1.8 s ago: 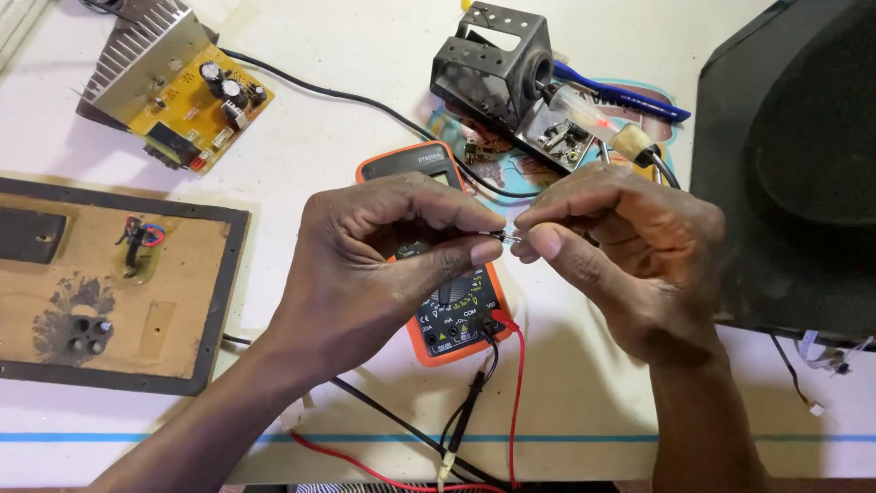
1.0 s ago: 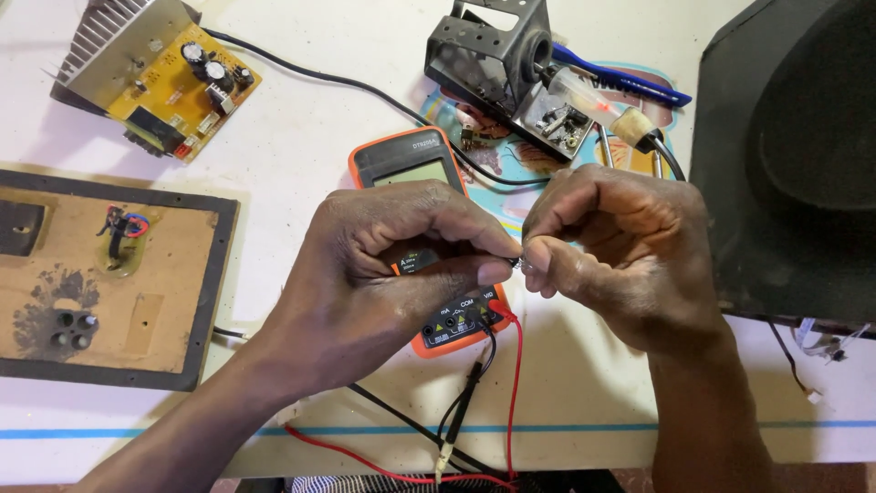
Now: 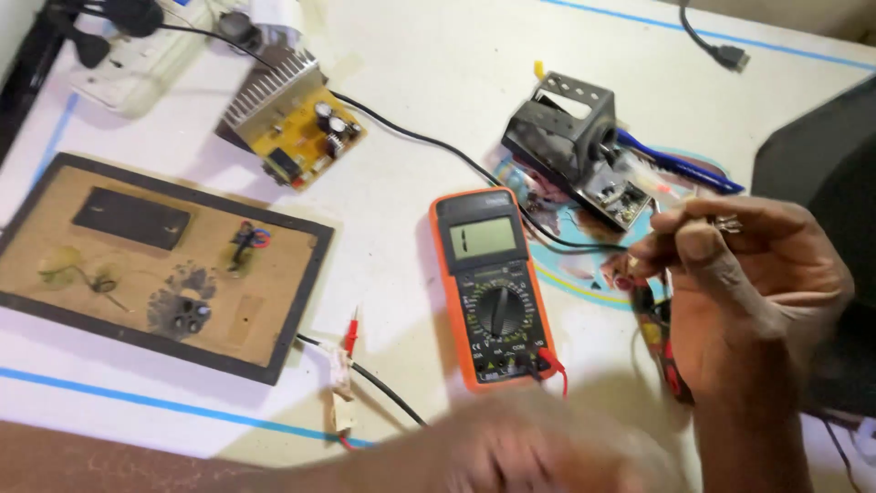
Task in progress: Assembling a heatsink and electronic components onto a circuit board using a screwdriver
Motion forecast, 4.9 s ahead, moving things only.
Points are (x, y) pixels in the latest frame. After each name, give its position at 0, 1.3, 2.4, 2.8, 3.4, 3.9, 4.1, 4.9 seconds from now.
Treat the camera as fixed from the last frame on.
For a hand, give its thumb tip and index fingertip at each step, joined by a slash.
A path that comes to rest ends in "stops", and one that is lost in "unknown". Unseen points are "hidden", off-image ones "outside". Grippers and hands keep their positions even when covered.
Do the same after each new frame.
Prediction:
yellow circuit board with aluminium heatsink: (294, 120) (457, 100) (551, 250) (549, 254) stops
left hand: (583, 321)/(546, 324) (397, 93)/(368, 88) (550, 286)/(529, 231) (548, 290)/(526, 231) (549, 292)/(525, 235) (553, 297)/(528, 234) (550, 293)/(523, 230) (557, 298)/(531, 234)
right hand: (689, 239)/(695, 215) (553, 268)/(541, 256) (562, 260)/(562, 266) (546, 273)/(554, 269) (549, 276)/(553, 273) (553, 276)/(559, 272) (547, 274)/(544, 271) (553, 274)/(562, 268)

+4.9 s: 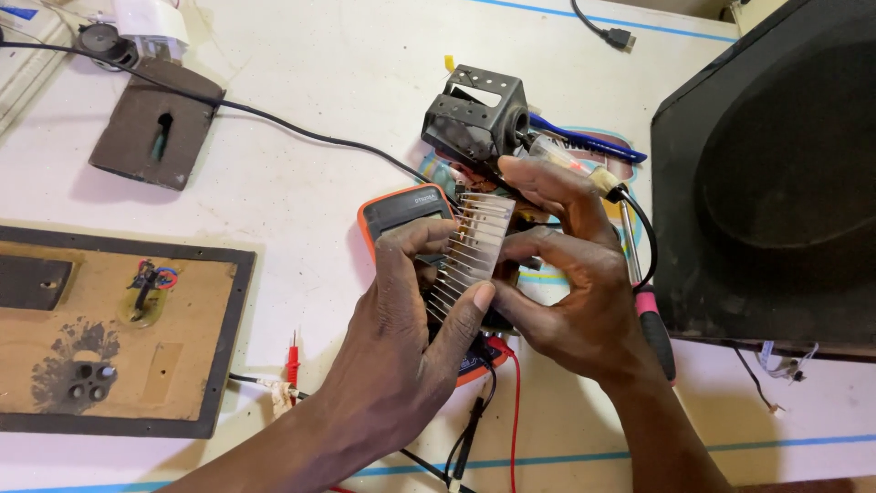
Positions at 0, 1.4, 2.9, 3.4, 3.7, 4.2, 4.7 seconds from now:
small black IC chip with metal pins: hidden hidden (488, 233) (469, 255) (458, 253) (434, 235) (425, 232)
yellow circuit board with aluminium heatsink: (474, 255) (408, 193) (459, 194) (461, 237) (447, 232) (418, 219) (423, 219)
left hand: (483, 292)/(450, 232) (323, 216)/(366, 149) (455, 294)/(410, 192) (471, 308)/(404, 203) (480, 317)/(398, 214) (453, 306)/(380, 221) (466, 297)/(388, 205)
right hand: (478, 268)/(485, 261) (506, 300)/(508, 305) (517, 235)/(506, 237) (490, 272)/(479, 259) (474, 335)/(467, 269) (469, 303)/(437, 265) (456, 316)/(428, 257)

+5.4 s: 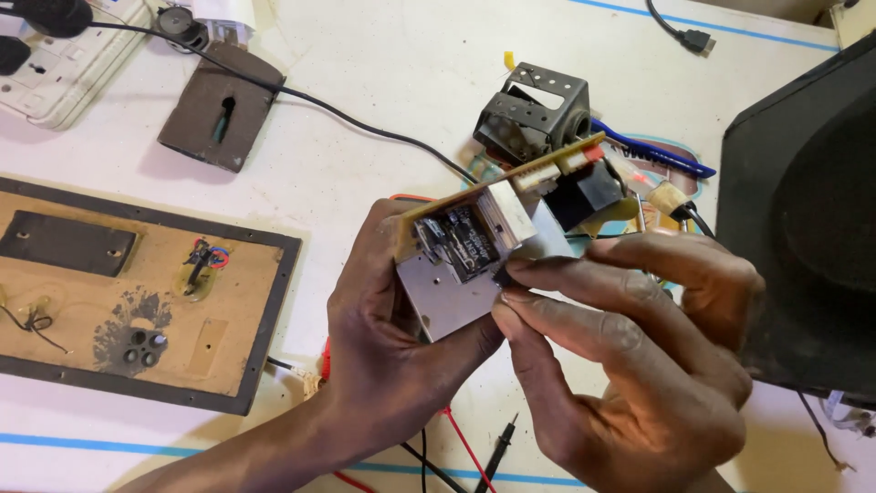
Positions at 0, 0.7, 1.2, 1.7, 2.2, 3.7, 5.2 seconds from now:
small black IC chip with metal pins: (504, 275) (555, 255) (543, 262) (529, 274) (524, 279) (532, 283) (562, 235)
yellow circuit board with aluminium heatsink: (500, 230) (499, 206) (503, 202) (513, 215) (515, 214) (533, 219) (491, 180)
left hand: (516, 300)/(467, 220) (478, 260)/(405, 174) (504, 265)/(513, 238) (506, 271)/(514, 281) (505, 269)/(517, 288) (510, 284)/(516, 274) (487, 279)/(427, 136)
right hand: (511, 283)/(511, 292) (563, 265)/(593, 259) (540, 268)/(575, 269) (532, 281)/(561, 285) (532, 286)/(562, 286) (533, 294)/(560, 286) (574, 240)/(595, 246)

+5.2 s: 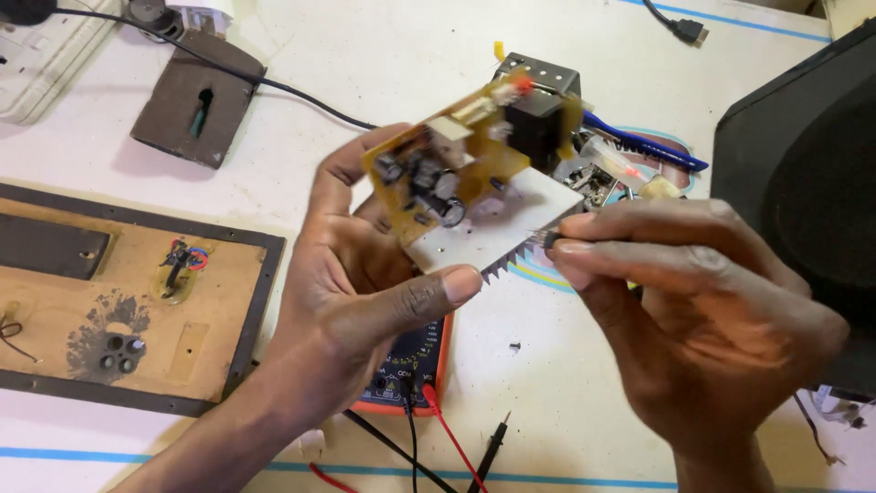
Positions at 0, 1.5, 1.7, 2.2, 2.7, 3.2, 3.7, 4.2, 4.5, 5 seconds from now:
small black IC chip with metal pins: (547, 238) (491, 213) (491, 213) (484, 211) (485, 208) (469, 209) (439, 217) (459, 268) (464, 278) (463, 282)
yellow circuit board with aluminium heatsink: (472, 181) (471, 193) (471, 192) (467, 189) (470, 190) (444, 186) (416, 194) (458, 241) (465, 255) (465, 264)
small screwdriver with red, yellow and black handle: hidden hidden hidden hidden hidden hidden (623, 313) (594, 296) (587, 347) (730, 398)
left hand: (468, 287)/(406, 134) (479, 295)/(498, 204) (478, 296)/(501, 168) (472, 294)/(496, 166) (476, 294)/(490, 172) (455, 262)/(458, 201) (452, 238)/(446, 202) (460, 294)/(449, 217) (464, 301)/(444, 226) (466, 318)/(434, 244)
right hand: (559, 243)/(581, 250) (520, 298)/(493, 226) (518, 303)/(491, 225) (520, 300)/(488, 226) (518, 294)/(488, 223) (498, 295)/(473, 221) (677, 362)/(647, 335) (601, 312)/(605, 285) (583, 345)/(590, 322) (804, 390)/(739, 379)

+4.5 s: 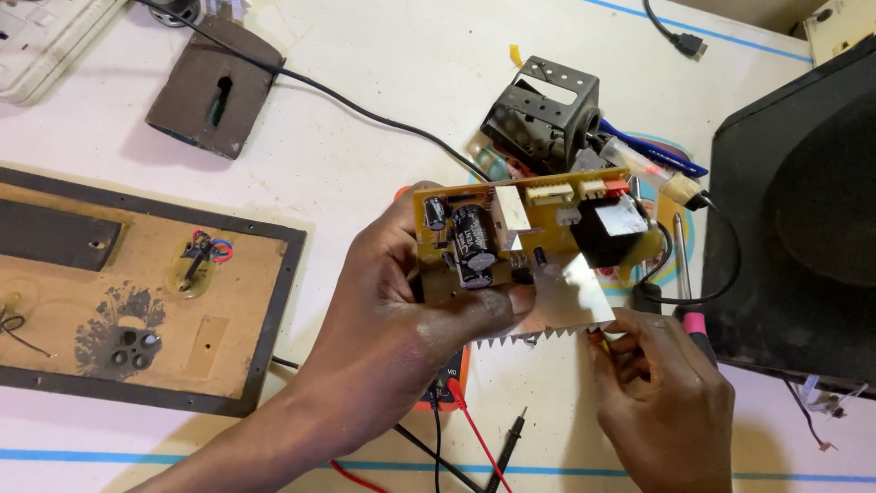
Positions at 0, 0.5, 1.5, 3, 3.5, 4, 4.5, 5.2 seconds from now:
small screwdriver with red, yellow and black handle: (605, 345) (771, 389) (581, 357) (589, 358) (586, 356) (591, 354) (606, 347) (600, 346)
left hand: (525, 297)/(498, 225) (522, 314)/(492, 242) (525, 307)/(515, 242) (522, 302)/(514, 245) (520, 303)/(510, 243) (528, 303)/(522, 245) (512, 307)/(516, 243) (514, 308)/(514, 240)
right hand: (601, 343)/(609, 320) (838, 381)/(780, 371) (560, 335)/(599, 338) (571, 340)/(612, 339) (565, 341)/(612, 333) (569, 334)/(608, 333) (589, 341)/(628, 332) (579, 340)/(622, 327)

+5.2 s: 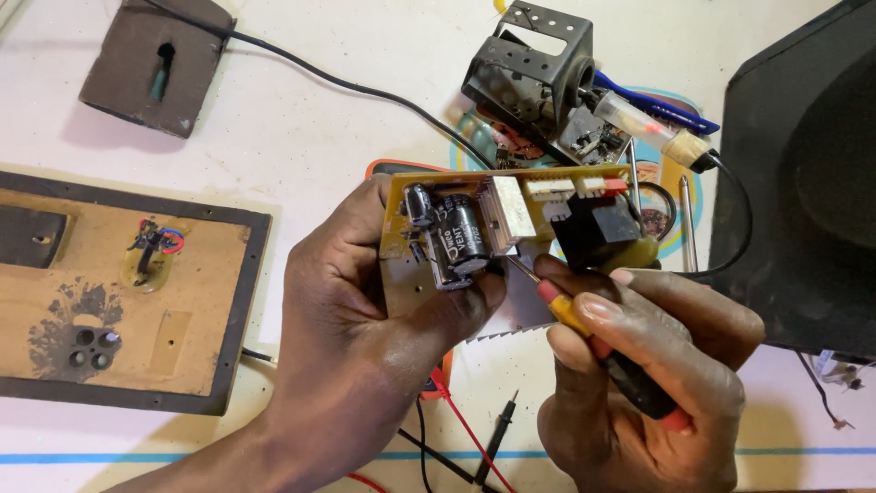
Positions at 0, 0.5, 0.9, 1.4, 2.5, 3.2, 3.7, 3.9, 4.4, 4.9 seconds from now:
small black IC chip with metal pins: (494, 267) (490, 256) (474, 231) (474, 230) (473, 230) (478, 222) (479, 226) (476, 228) (488, 231) (493, 259)
yellow circuit board with aluminium heatsink: (501, 240) (494, 224) (479, 209) (475, 209) (475, 209) (478, 206) (478, 208) (477, 208) (486, 207) (507, 235)
small screwdriver with red, yellow and black handle: (589, 331) (743, 308) (580, 261) (544, 250) (539, 248) (550, 246) (543, 246) (544, 253) (560, 307) (623, 290)
left hand: (489, 291)/(485, 212) (488, 277)/(487, 209) (474, 256)/(481, 188) (471, 251)/(470, 185) (473, 250)/(476, 182) (475, 247)/(479, 181) (478, 245)/(478, 191) (476, 244)/(479, 181) (496, 247)/(479, 188) (484, 278)/(485, 205)
right hand: (565, 326)/(614, 310) (697, 292)/(763, 289) (559, 254)/(571, 242) (538, 256)/(536, 234) (546, 252)/(534, 230) (542, 250)/(544, 233) (540, 252)/(544, 237) (535, 254)/(543, 249) (524, 271)/(570, 286) (592, 286)/(641, 273)

